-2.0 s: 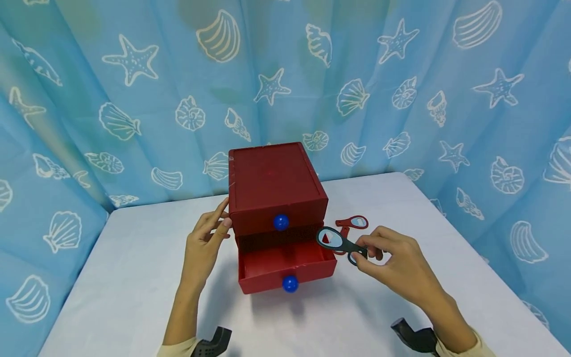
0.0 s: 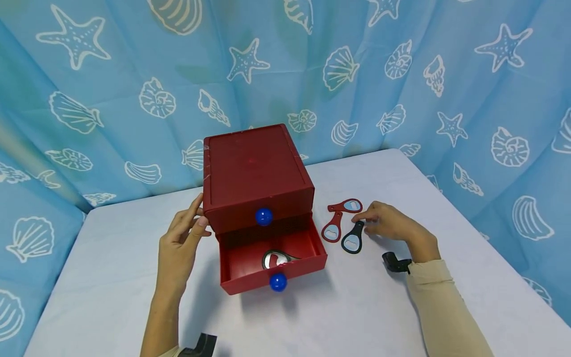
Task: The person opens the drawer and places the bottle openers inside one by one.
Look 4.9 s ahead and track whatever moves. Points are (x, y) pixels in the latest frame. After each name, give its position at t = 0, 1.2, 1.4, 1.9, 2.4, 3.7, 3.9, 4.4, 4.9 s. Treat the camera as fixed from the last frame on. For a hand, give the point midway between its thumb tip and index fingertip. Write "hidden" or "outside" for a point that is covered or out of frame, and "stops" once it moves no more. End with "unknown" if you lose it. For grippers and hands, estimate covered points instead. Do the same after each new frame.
black bottle opener: (354, 237) (353, 204) (353, 199) (348, 205) (336, 214) (301, 241) (295, 244) (289, 245) (286, 255)
right hand: (360, 224) (370, 207) (370, 204) (368, 209) (356, 217) (321, 237) (316, 241) (310, 243) (306, 244)

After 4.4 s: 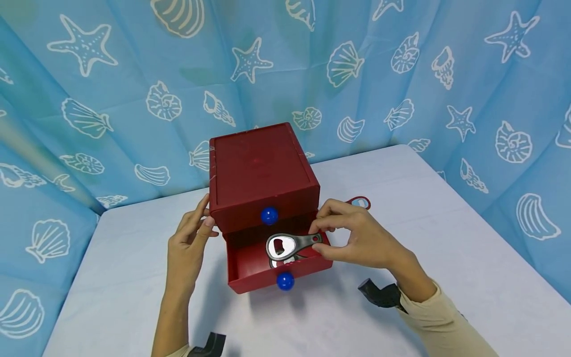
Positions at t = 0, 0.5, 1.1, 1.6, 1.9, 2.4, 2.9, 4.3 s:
red drawer with blue knob: (279, 260) (279, 260) (279, 260) (281, 259) (279, 251) (276, 247) (274, 242) (272, 235)
right hand: (316, 242) (312, 242) (317, 244) (316, 243) (315, 235) (312, 228) (309, 222) (307, 219)

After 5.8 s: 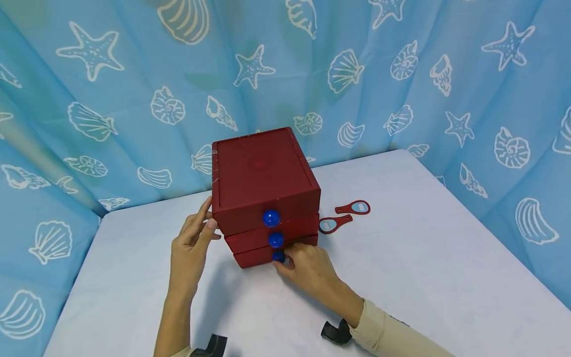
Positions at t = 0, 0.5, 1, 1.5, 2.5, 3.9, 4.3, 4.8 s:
red drawer with blue knob: (276, 253) (277, 259) (278, 266) (279, 270) (282, 280) stops
right hand: (287, 263) (289, 272) (292, 281) (293, 290) (295, 311) (343, 216) (344, 218) (347, 229)

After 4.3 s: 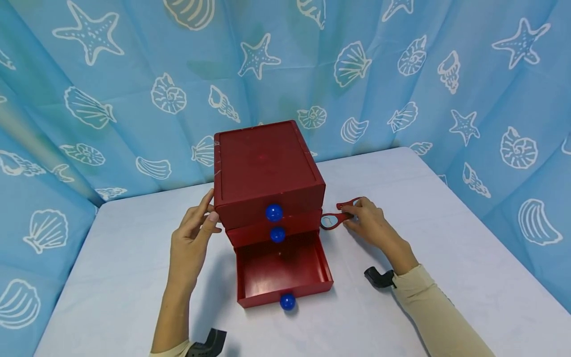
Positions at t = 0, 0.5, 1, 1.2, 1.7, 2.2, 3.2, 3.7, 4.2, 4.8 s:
red bottle opener: (335, 219) (337, 219) (340, 213) (342, 207) (349, 198) (350, 198) (326, 229) (306, 242) (300, 277) (300, 277)
right hand: (346, 215) (348, 226) (350, 219) (352, 214) (363, 206) (367, 208) (343, 234) (324, 245) (321, 239) (344, 216)

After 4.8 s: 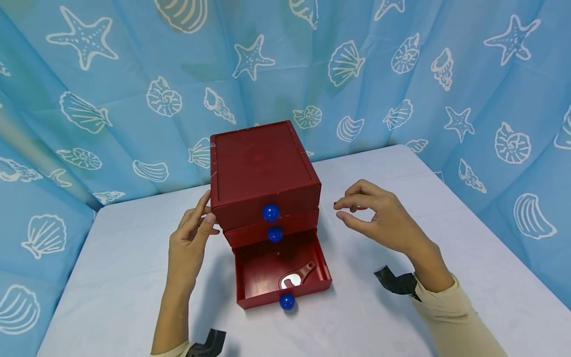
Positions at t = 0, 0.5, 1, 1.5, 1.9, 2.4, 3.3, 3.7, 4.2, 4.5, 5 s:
red bottle opener: (352, 205) (352, 205) (352, 205) (352, 205) (359, 205) (358, 203) (373, 201) (380, 199) (388, 198) (396, 202) (407, 205)
right hand: (340, 214) (346, 205) (353, 200) (348, 201) (345, 204) (346, 203) (356, 203) (357, 200) (357, 200) (355, 203) (352, 208)

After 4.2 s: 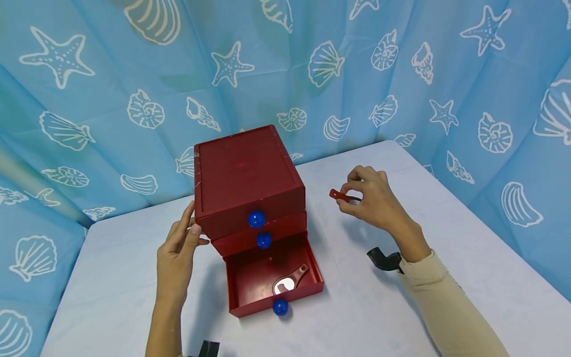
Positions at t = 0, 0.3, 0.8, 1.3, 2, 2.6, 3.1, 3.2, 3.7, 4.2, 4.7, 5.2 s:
red bottle opener: (347, 198) (346, 202) (343, 205) (334, 217) (321, 230) (311, 240) (304, 246) (303, 247) (299, 253) (296, 257) (293, 260) (290, 264)
right hand: (344, 199) (341, 202) (338, 208) (329, 219) (316, 232) (306, 240) (301, 246) (300, 248) (296, 254) (293, 258) (290, 260) (287, 265)

